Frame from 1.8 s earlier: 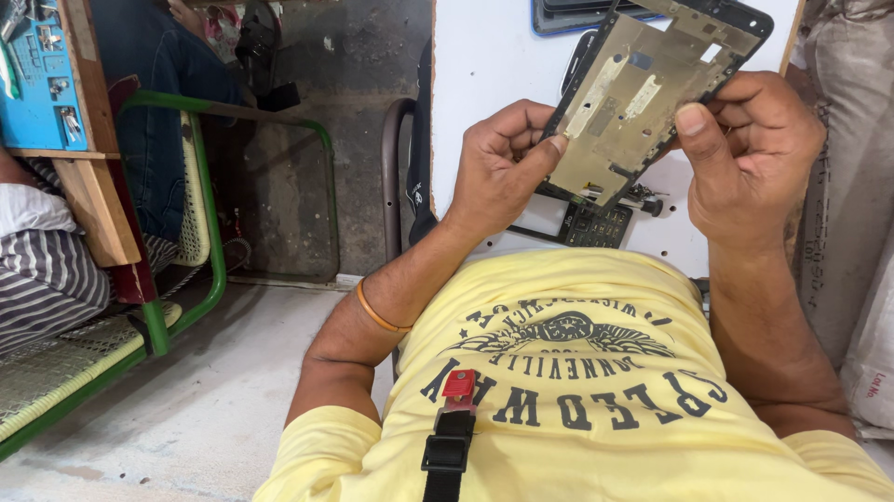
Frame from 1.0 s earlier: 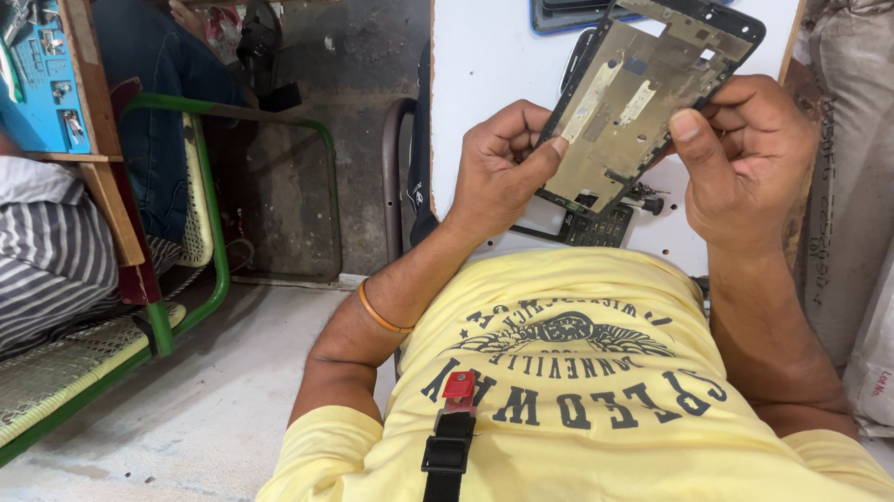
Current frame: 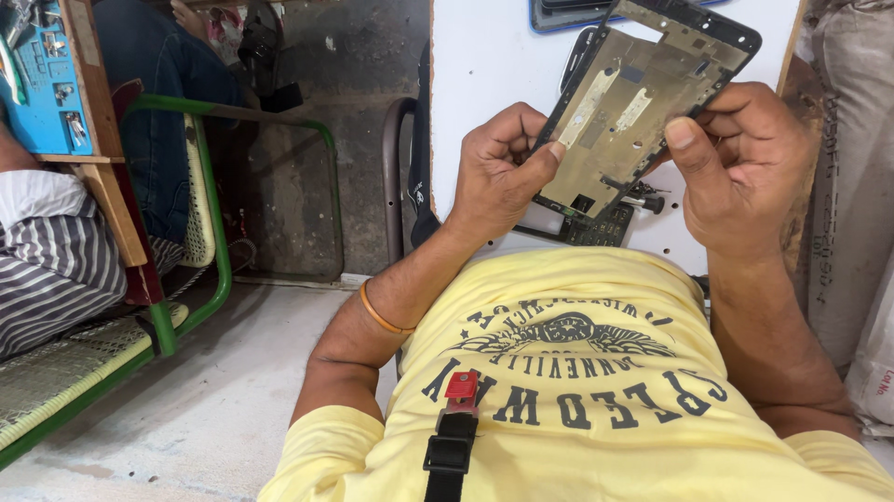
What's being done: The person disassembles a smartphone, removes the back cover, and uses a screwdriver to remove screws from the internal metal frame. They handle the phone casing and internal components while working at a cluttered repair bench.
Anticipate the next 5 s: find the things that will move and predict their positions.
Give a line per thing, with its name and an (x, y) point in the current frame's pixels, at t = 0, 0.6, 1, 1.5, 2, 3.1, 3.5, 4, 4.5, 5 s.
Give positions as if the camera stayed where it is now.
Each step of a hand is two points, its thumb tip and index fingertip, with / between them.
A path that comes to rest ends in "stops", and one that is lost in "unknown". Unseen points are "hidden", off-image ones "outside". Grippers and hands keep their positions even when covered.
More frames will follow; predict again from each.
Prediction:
smartphone metal mid-frame: (640, 106) (655, 94) (646, 78) (632, 78) (635, 80) (618, 89) (615, 75) (656, 119) (650, 93) (644, 86)
left hand: (557, 146)/(557, 146) (586, 178)/(597, 123) (594, 177)/(597, 106) (594, 188)/(593, 107) (588, 188)/(594, 113) (571, 182)/(568, 111) (569, 176)/(561, 105) (605, 208)/(605, 135) (599, 199)/(598, 118) (599, 193)/(593, 112)
right hand: (680, 128)/(686, 110) (706, 93)/(708, 66) (612, 149)/(619, 137) (609, 142)/(620, 141) (604, 148)/(628, 140) (857, 101)/(853, 100) (871, 111)/(866, 108) outside/(877, 163) (858, 133)/(862, 109) (868, 140)/outside

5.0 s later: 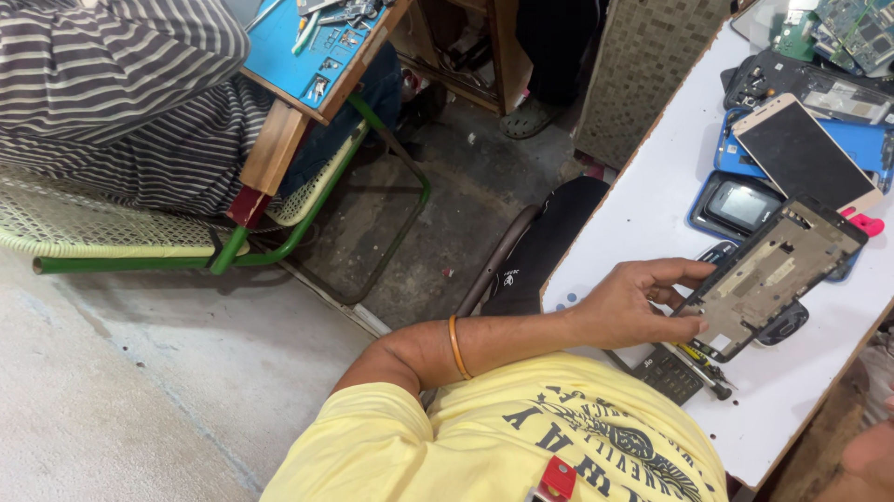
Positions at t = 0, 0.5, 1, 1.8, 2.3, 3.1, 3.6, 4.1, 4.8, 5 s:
smartphone metal mid-frame: (768, 276) (764, 272) (773, 292) (768, 295) (745, 272) (743, 273) (739, 271) (741, 270) (741, 262) (746, 258)
left hand: (700, 327)/(717, 273) (697, 306)/(711, 273) (706, 324)/(722, 296) (708, 315)/(725, 315) (687, 292)/(703, 268) (710, 300)/(721, 279) (700, 300)/(714, 280) (698, 302)/(713, 279) (692, 297)/(698, 284) (696, 292)/(705, 279)
right hand: (865, 403)/(888, 394) (826, 371)/(869, 352) (772, 349)/(806, 325) (783, 346)/(799, 336) (737, 348)/(762, 320) (744, 352)/(763, 319) (734, 348)/(756, 318) (729, 346)/(754, 319) (718, 320)/(742, 295) (733, 332)/(759, 312)

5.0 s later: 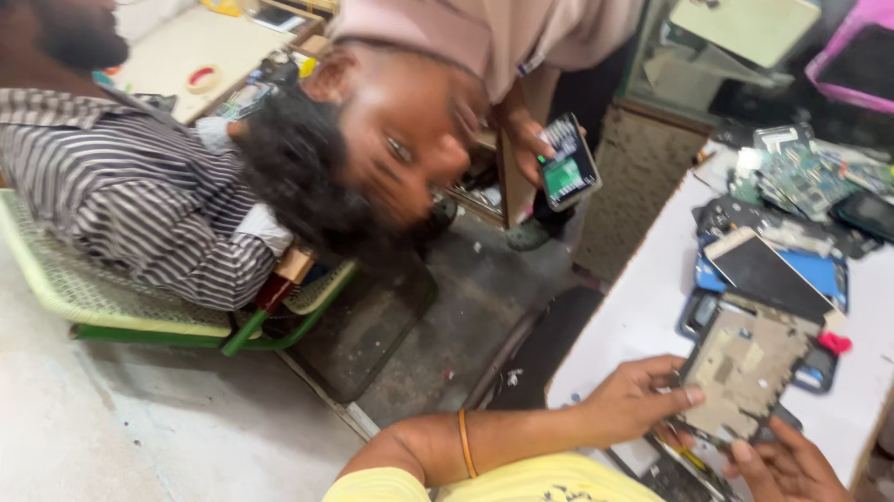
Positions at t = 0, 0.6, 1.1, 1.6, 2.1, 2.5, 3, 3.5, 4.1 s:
smartphone metal mid-frame: (743, 370) (742, 364) (738, 367) (746, 372) (725, 369) (721, 365) (723, 366) (645, 338) (604, 312)
yellow and black screwdriver: (687, 453) (687, 453) (687, 453) (687, 453) (687, 453) (687, 453) (687, 453) (687, 453) (675, 434)
left hand: (694, 396)/(703, 385) (691, 390)/(706, 372) (690, 390)/(705, 376) (689, 392)/(706, 375) (677, 379)/(691, 362) (673, 375)/(688, 362) (675, 373)/(686, 343) (625, 329)/(675, 336) (567, 294)/(640, 305)
right hand: (740, 448)/(766, 429) (735, 446)/(751, 423) (730, 446)/(746, 421) (732, 446)/(748, 427) (726, 449)/(744, 421) (723, 445)/(755, 407) (718, 449)/(755, 413) (681, 448)/(701, 429) (667, 455)/(677, 439)

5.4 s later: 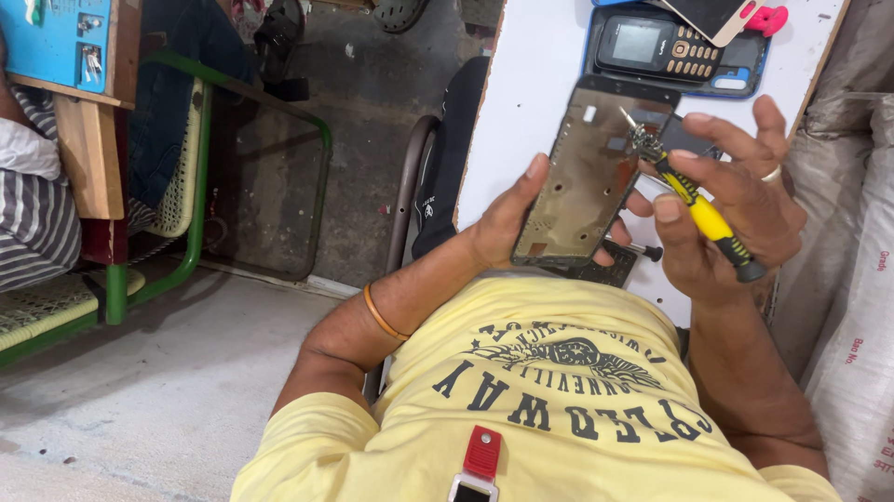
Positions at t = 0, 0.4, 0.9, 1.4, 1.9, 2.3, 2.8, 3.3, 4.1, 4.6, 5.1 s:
smartphone metal mid-frame: (592, 173) (595, 166) (544, 96) (573, 123) (598, 143) (601, 174) (606, 155) (605, 149) (548, 89) (558, 99) (561, 102)
yellow and black screwdriver: (701, 209) (650, 242) (609, 264) (666, 211) (714, 180) (669, 176) (727, 166) (761, 158) (657, 238) (657, 260) (673, 249)
left hand: (534, 152)/(624, 175) (545, 163)/(615, 182) (476, 102)/(580, 82) (513, 104)/(609, 109) (534, 122)/(631, 136) (558, 143)/(635, 157) (551, 142)/(637, 152) (549, 142)/(633, 144) (487, 100)/(583, 62) (499, 118)/(596, 73) (500, 130)/(593, 75)
right hand: (660, 193)/(678, 162) (613, 218)/(614, 197) (578, 247)/(580, 239) (645, 195)/(646, 178) (683, 159)/(691, 136) (640, 159)/(645, 136) (696, 147)/(703, 117) (722, 141)/(731, 114) (626, 219)/(625, 213) (623, 239)/(620, 228) (643, 227)/(642, 216)

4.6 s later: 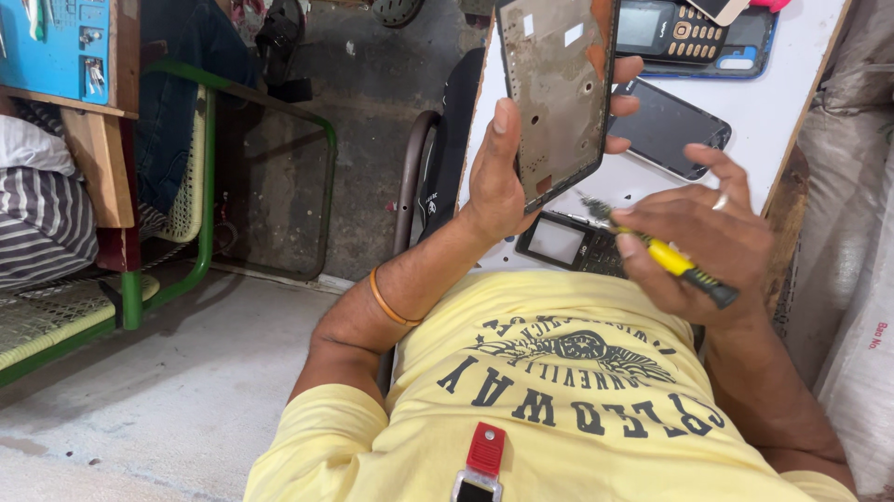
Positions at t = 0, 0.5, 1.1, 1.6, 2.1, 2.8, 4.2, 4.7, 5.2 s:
smartphone metal mid-frame: (556, 92) (558, 96) (557, 95) (578, 100) (584, 102) (579, 97) (534, 94) (546, 112) (567, 120)
yellow and black screwdriver: (662, 252) (679, 242) (657, 258) (629, 265) (619, 260) (596, 266) (661, 217) (620, 260) (597, 264)
left hand: (495, 114)/(595, 64) (497, 126)/(591, 67) (490, 102)/(597, 67) (484, 72)/(617, 80) (497, 74)/(621, 80) (508, 80)/(611, 80) (560, 97)/(488, 17) (493, 92)/(602, 52) (514, 92)/(621, 62)
right hand: (627, 232)/(624, 221) (647, 219)/(646, 208) (622, 237)/(618, 226) (593, 246)/(588, 231) (583, 241)/(577, 223) (570, 242)/(562, 233) (632, 209)/(618, 194) (586, 259)/(576, 232) (570, 258)/(567, 236)

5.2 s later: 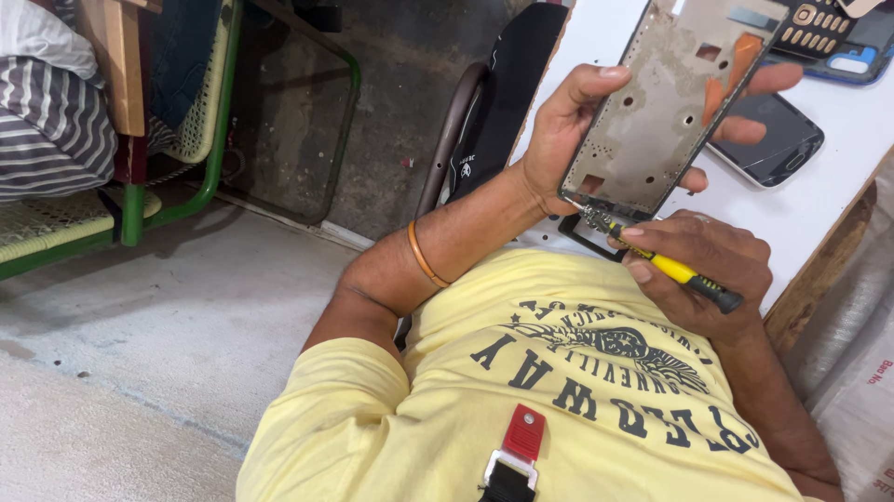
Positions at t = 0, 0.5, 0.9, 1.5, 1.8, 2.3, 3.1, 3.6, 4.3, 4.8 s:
smartphone metal mid-frame: (668, 105) (698, 138) (701, 146) (698, 98) (701, 85) (715, 146) (721, 177) (722, 148) (704, 98) (734, 118)
yellow and black screwdriver: (664, 264) (770, 220) (834, 187) (753, 230) (719, 275) (744, 272) outside outside (755, 260) (728, 283)
left hand: (622, 63)/(741, 48) (657, 93)/(736, 127) (663, 108)/(742, 128) (664, 84)/(751, 37) (661, 70)/(756, 28) (689, 82)/(789, 106) (704, 128)/(782, 154) (703, 123)/(794, 108) (676, 94)/(762, 34) (719, 121)/(782, 71)
right hand: (633, 254)/(637, 230) (720, 217)/(740, 185) (799, 172)/(827, 144) (728, 209)/(739, 187) (694, 251)/(696, 239) (704, 254)/(696, 238) (854, 191)/(857, 171) (892, 191)/outside (730, 226)/(737, 219) (702, 255)/(693, 250)

